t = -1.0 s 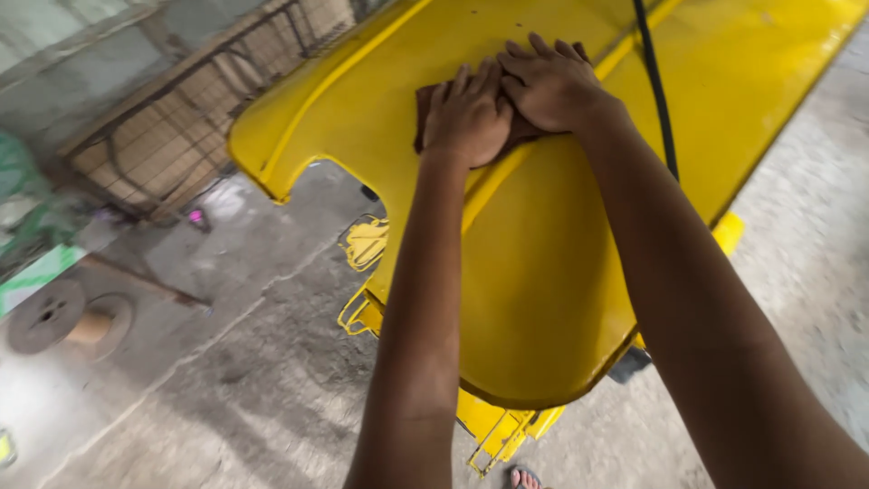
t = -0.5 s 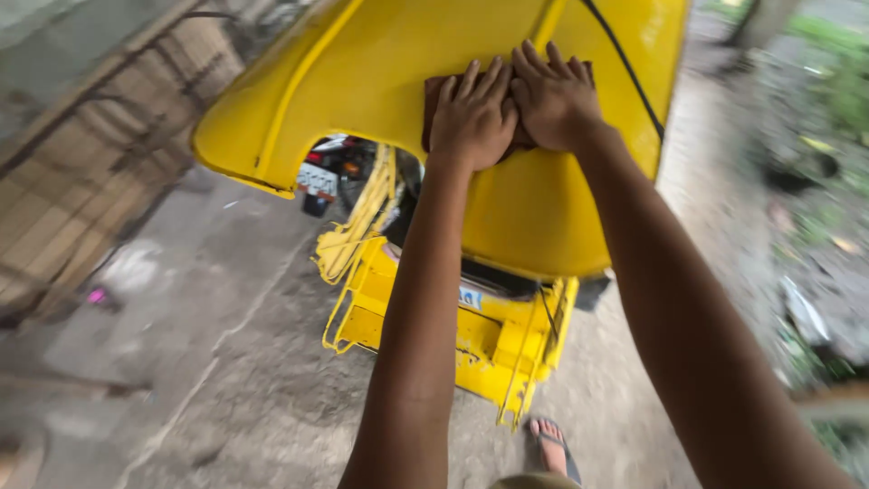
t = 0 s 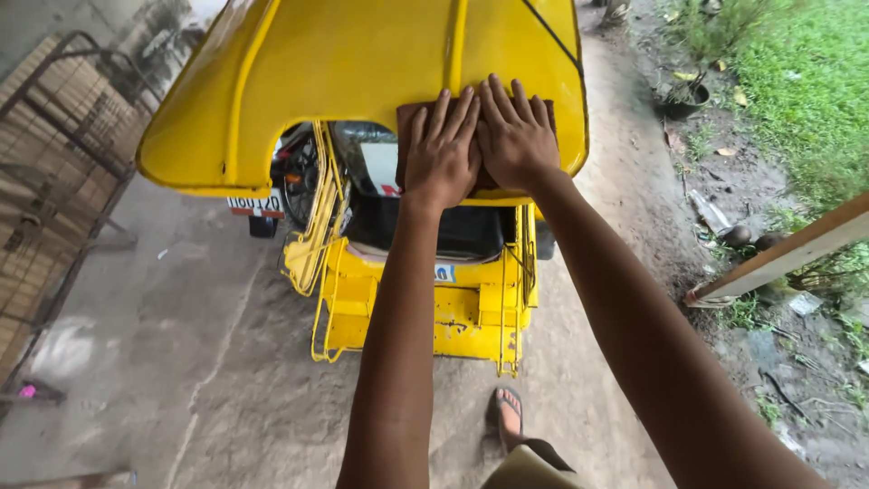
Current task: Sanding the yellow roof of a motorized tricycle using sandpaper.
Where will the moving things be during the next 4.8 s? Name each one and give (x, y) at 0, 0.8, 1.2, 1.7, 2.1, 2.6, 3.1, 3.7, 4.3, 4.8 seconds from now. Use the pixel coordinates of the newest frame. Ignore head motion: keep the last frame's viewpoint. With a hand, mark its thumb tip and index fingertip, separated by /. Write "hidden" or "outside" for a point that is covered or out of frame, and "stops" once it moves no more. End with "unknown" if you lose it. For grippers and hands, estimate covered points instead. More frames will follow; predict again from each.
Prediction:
reddish-brown sandpaper sheet: (477, 144) (470, 73) (474, 48) (471, 70) (414, 79) (408, 27) (373, 14) (320, 127) (386, 84) (392, 32)
left hand: (477, 143)/(476, 98) (469, 60)/(472, 29) (475, 38)/(476, 6) (473, 62)/(488, 21) (410, 69)/(423, 35) (405, 18)/outside (367, 5)/outside (321, 121)/(325, 84) (384, 78)/(394, 42) (382, 21)/outside
right hand: (480, 127)/(485, 82) (477, 53)/(478, 22) (483, 33)/(480, 5) (479, 53)/(502, 12) (416, 64)/(436, 26) (409, 12)/outside outside (316, 110)/(329, 70) (385, 66)/(404, 34) (393, 18)/outside

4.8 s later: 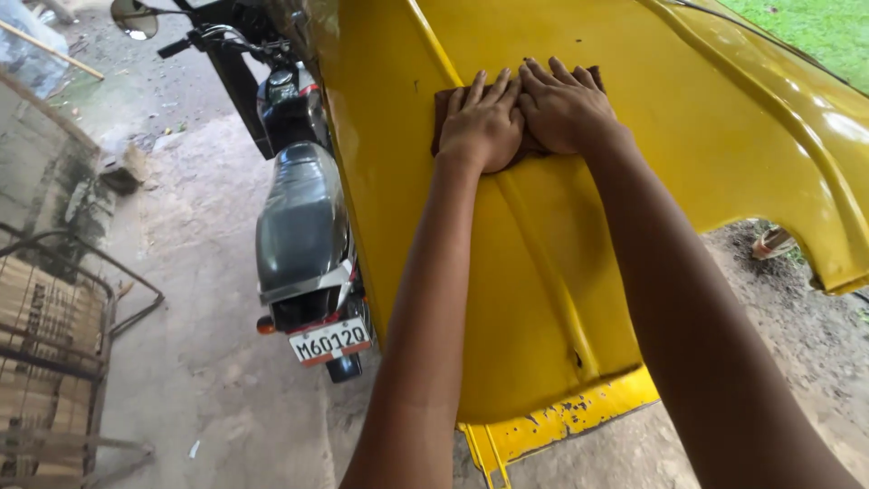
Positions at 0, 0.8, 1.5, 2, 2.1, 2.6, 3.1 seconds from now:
reddish-brown sandpaper sheet: (519, 117) (587, 155) (630, 128) (620, 74) (621, 74) (576, 67) (555, 81)
left hand: (518, 110)/(516, 77) (591, 147)/(604, 108) (636, 118)/(657, 90) (623, 64)/(637, 42) (625, 64)/(640, 40) (578, 60)/(589, 39) (551, 82)/(571, 57)
right hand: (522, 102)/(526, 64) (602, 132)/(621, 99) (652, 107)/(676, 82) (635, 59)/(654, 37) (635, 57)/(654, 38) (588, 55)/(604, 41) (559, 78)/(582, 53)

